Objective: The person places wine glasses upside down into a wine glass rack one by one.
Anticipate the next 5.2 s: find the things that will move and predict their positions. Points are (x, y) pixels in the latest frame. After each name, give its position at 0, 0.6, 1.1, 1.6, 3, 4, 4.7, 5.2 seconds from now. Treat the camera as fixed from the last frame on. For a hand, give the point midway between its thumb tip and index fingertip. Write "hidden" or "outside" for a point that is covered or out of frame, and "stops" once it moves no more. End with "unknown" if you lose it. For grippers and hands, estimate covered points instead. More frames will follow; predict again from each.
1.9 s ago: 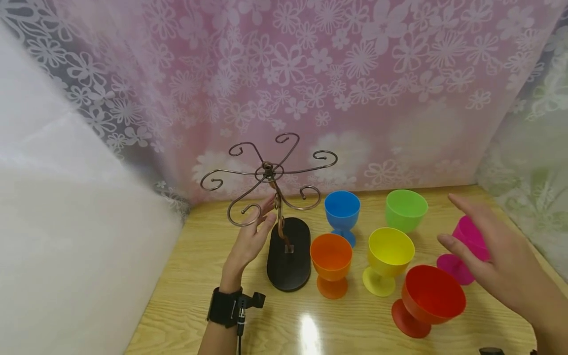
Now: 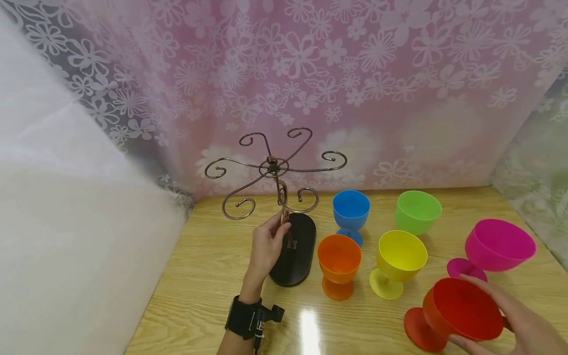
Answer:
red plastic wine glass: (454, 314) (456, 309) (436, 273) hidden (376, 261) (383, 257) (351, 234) (329, 232)
left hand: (294, 219) (288, 220) (291, 228) (336, 255) (357, 247) (324, 229) (283, 210) (290, 213)
right hand: (456, 303) (479, 299) (472, 272) unknown

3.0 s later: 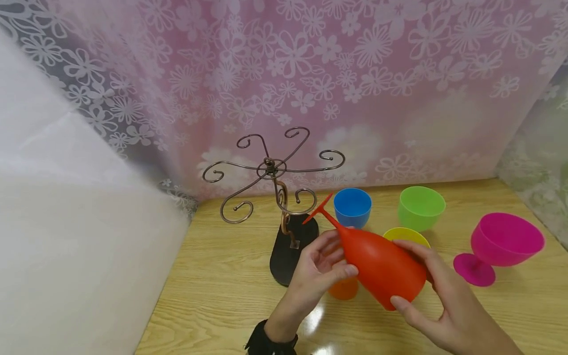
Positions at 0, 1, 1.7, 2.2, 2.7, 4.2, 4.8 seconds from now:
metal wine glass rack with black base: (282, 200) (282, 200) (282, 200) (281, 200) (279, 186) (281, 200) (279, 183)
red plastic wine glass: (375, 261) (386, 256) (354, 233) (334, 231) (320, 242) (319, 238) (252, 240)
left hand: (357, 246) (324, 229) (282, 211) (290, 214) (292, 218) stops
right hand: (395, 269) (394, 265) (361, 243) (339, 238) (325, 250) (322, 244) (329, 246)

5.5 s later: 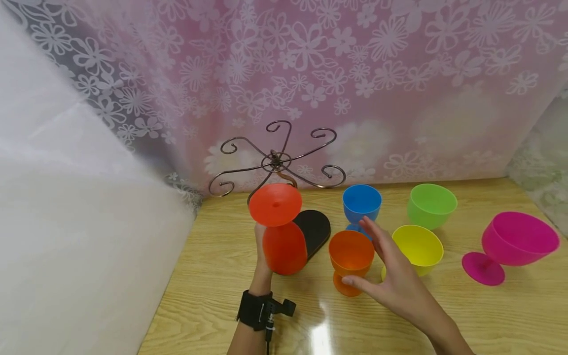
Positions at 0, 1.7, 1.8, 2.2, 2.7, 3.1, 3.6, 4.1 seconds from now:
metal wine glass rack with black base: (289, 181) hidden (287, 196) stops
orange plastic wine glass: (351, 259) (354, 248) (352, 246) (353, 243) (347, 245) (341, 246) (345, 253) (347, 261)
right hand: (356, 247) (360, 248) (361, 246) (365, 248) (360, 251) (355, 256) (363, 251) (357, 261)

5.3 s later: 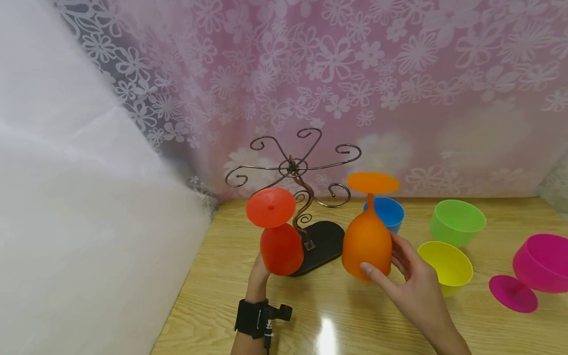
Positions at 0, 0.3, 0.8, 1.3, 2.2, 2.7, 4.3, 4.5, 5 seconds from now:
orange plastic wine glass: (367, 240) (359, 230) (349, 234) (344, 236) (347, 237) (345, 232) (286, 260) stops
left hand: (296, 238) (292, 230) (299, 224) (307, 218) stops
right hand: (375, 246) (368, 237) (359, 238) (354, 239) (357, 242) (355, 236) (450, 236) (454, 242) (451, 261)

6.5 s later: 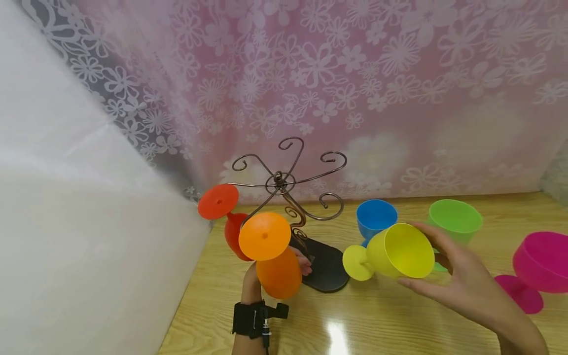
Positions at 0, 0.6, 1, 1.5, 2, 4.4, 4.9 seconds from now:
yellow plastic wine glass: (397, 252) (362, 251) (363, 250) (355, 247) (357, 252) (352, 239) (343, 242)
left hand: (304, 259) (338, 250) (348, 239) stops
right hand: (406, 251) (377, 254) (378, 254) (369, 252) (367, 254) (362, 246) (354, 249)

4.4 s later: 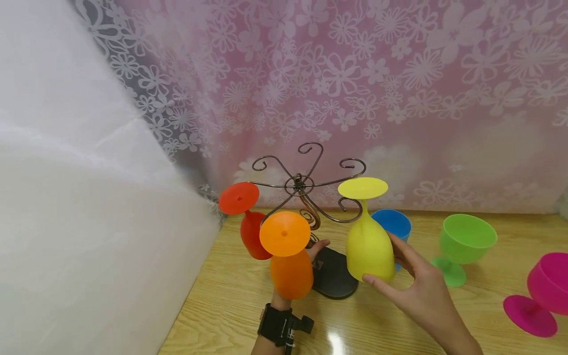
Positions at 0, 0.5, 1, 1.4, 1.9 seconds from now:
yellow plastic wine glass: (369, 244) (360, 246) (353, 251) stops
right hand: (377, 252) (369, 255) (363, 260) stops

